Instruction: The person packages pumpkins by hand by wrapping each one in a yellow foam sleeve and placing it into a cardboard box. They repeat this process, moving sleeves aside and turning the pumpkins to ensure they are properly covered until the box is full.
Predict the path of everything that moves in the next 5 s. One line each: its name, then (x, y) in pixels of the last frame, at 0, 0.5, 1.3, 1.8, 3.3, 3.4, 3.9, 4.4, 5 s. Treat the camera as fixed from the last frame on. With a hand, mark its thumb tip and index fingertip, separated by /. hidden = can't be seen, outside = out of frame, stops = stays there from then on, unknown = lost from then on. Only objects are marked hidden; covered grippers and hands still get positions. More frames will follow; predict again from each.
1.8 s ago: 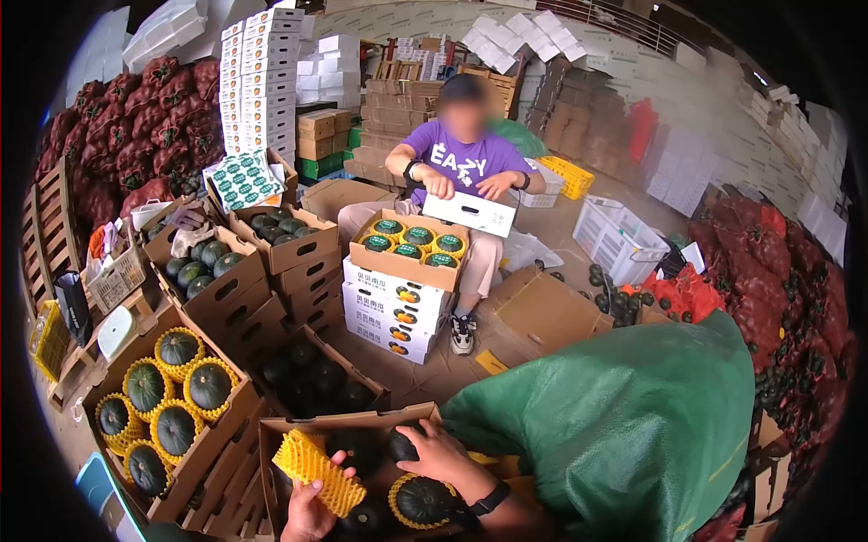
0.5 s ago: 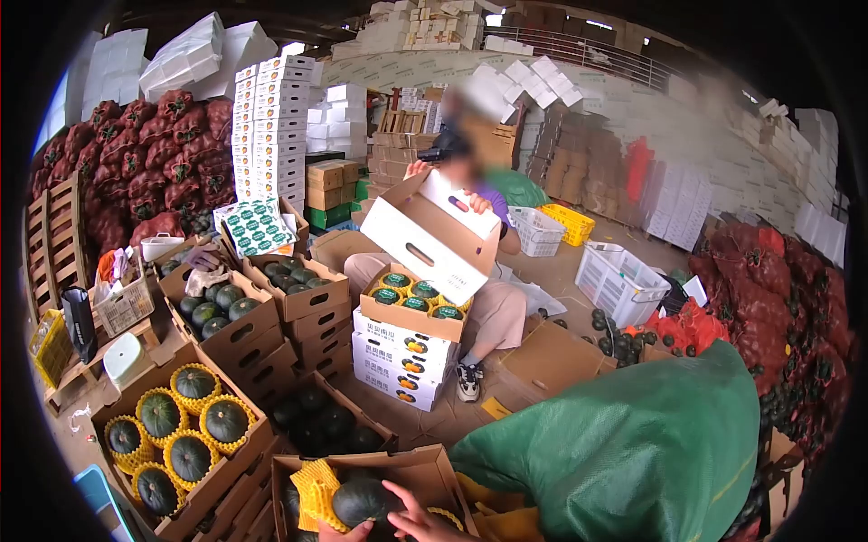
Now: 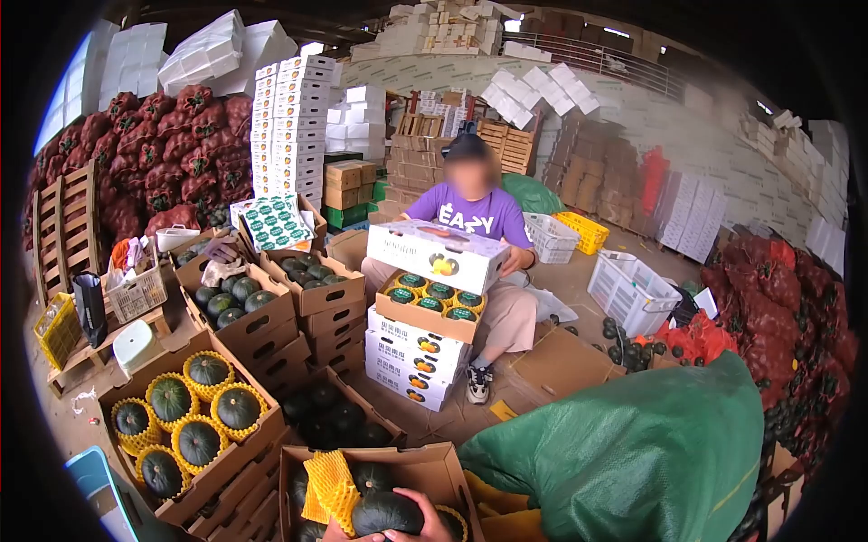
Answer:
dark green pumpkin: (387, 515) (359, 530) (385, 514) (384, 520) (284, 426) (287, 432) (311, 450) (416, 499) (426, 464)
yellow foam net sleeve: (339, 499) (361, 507) (384, 492) (376, 505) (305, 427) (309, 433) (314, 458) (420, 502) (419, 460)
yellow foam net sleeve: (317, 496) (325, 499) (325, 499) (325, 499) (325, 499) (325, 499) (325, 499) (325, 499) (334, 487)
left hand: (381, 539)/(373, 507) outside/(365, 519) (388, 534)/(372, 507) (393, 533)/(368, 500) (257, 424)/(284, 410) (260, 432)/(285, 416) (292, 450)/(298, 431) (355, 491)/(392, 474) (355, 499)/(341, 461)
right hand: (386, 535)/(394, 493) (392, 516)/(378, 523) (420, 495)/(429, 496) (393, 504)/(384, 486) outside outside outside (437, 492)/(432, 463) (415, 484)/(427, 441)

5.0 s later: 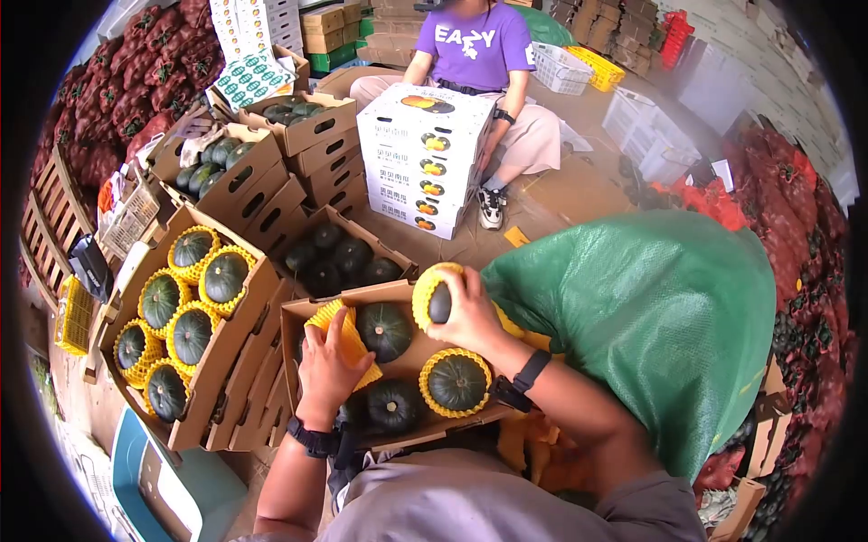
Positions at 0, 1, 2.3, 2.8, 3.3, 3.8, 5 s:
dark green pumpkin: (441, 299) (436, 317) stops
dark green pumpkin: (393, 405) (393, 405) (393, 405) (393, 405) (400, 419) (406, 408) (366, 396)
yellow foam net sleeve: (431, 294) (431, 314) stops
yellow foam net sleeve: (345, 341) (351, 383) (395, 368) (385, 441) (396, 419) (384, 403) (292, 383)
yellow foam net sleeve: (339, 344) (452, 330) (451, 338) stops
left hand: (363, 355)/(342, 309) (336, 373)/(343, 360) (364, 366)/(377, 357) (370, 419)/(373, 412) (389, 397)/(379, 376) (352, 367)/(362, 343) (369, 432)/(359, 398)
right hand: (429, 326)/(439, 270) (453, 331)/(454, 299) (437, 329)/(412, 318) (388, 429)/(382, 427) (417, 419)/(412, 380) (428, 360)/(409, 369) (402, 390)/(393, 346)

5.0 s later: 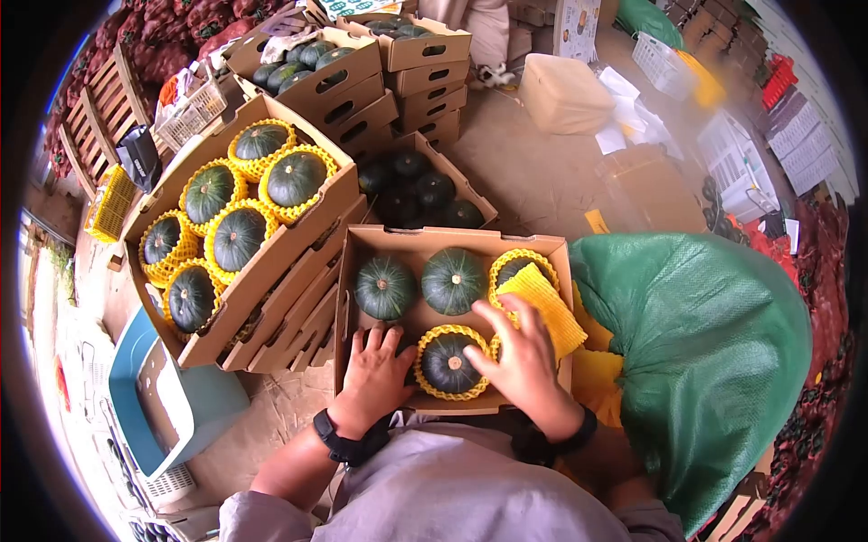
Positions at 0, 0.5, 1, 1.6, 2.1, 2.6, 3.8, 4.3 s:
dark green pumpkin: (453, 280) (453, 280) (453, 280) (453, 280) (453, 280) (438, 274) (434, 304) (452, 258)
yellow foam net sleeve: (544, 310) (479, 374) (507, 384) (532, 346) (454, 395) (382, 311) (432, 311) (440, 258)
left hand: (414, 386)/(415, 347) (472, 371)/(474, 353) (509, 373)/(476, 356) (463, 356)/(471, 317) (327, 380)/(436, 374) (403, 337)/(387, 282) (367, 297)/(403, 273) (362, 287)/(393, 281)
right hand: (472, 353)/(481, 303) (535, 340)/(512, 314) (491, 373)/(492, 358) (586, 324)/(522, 293) (464, 342)/(443, 351) (426, 305)/(440, 241) (487, 280)/(461, 254) (435, 282)/(465, 218)

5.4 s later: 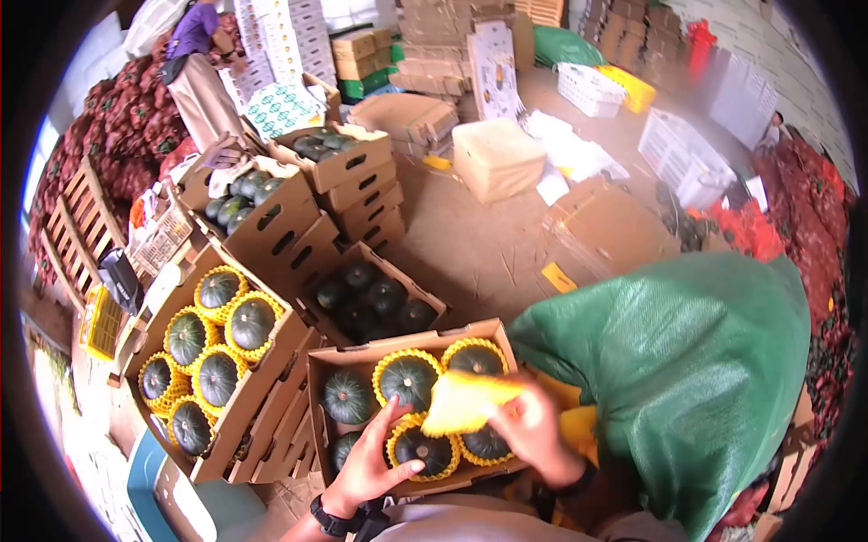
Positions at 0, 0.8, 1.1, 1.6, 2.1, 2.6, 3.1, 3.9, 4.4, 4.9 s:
dark green pumpkin: (349, 396) (349, 396) (349, 396) (349, 396) (335, 404) (336, 429) (330, 439) (311, 449) (307, 451) (312, 407)
yellow foam net sleeve: (468, 402) (427, 440) (401, 458) (352, 510) (259, 497) (284, 473) (293, 441) (285, 456) (279, 455) (301, 409)
left hand: (422, 460)/(402, 405) (454, 467)/(427, 418) (402, 431)/(417, 424) (343, 493)/(371, 489) (275, 490)/(296, 445) (295, 472)/(307, 418) (344, 456)/(295, 410) (302, 460)/(300, 413) (304, 454)/(309, 422) (317, 439)/(312, 443)
right hand: (484, 407)/(489, 384) (496, 404)/(485, 389) (470, 407)/(447, 388) (410, 449)/(405, 434) (339, 433)/(323, 383) (370, 411)/(359, 398) (366, 414)/(359, 392) (340, 441)/(346, 395) (336, 477)/(315, 404) (333, 429)/(312, 384)

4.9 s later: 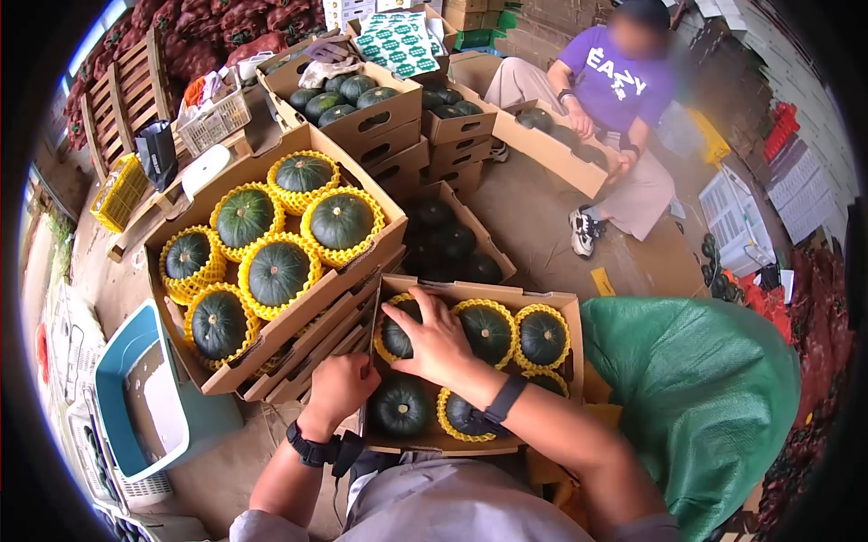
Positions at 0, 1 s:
dark green pumpkin: (403, 332) (456, 338)
yellow foam net sleeve: (397, 332) (456, 340)
left hand: (371, 370)/(363, 373) (513, 444)/(512, 425)
right hand: (399, 363)/(392, 307) (540, 438)/(533, 412)

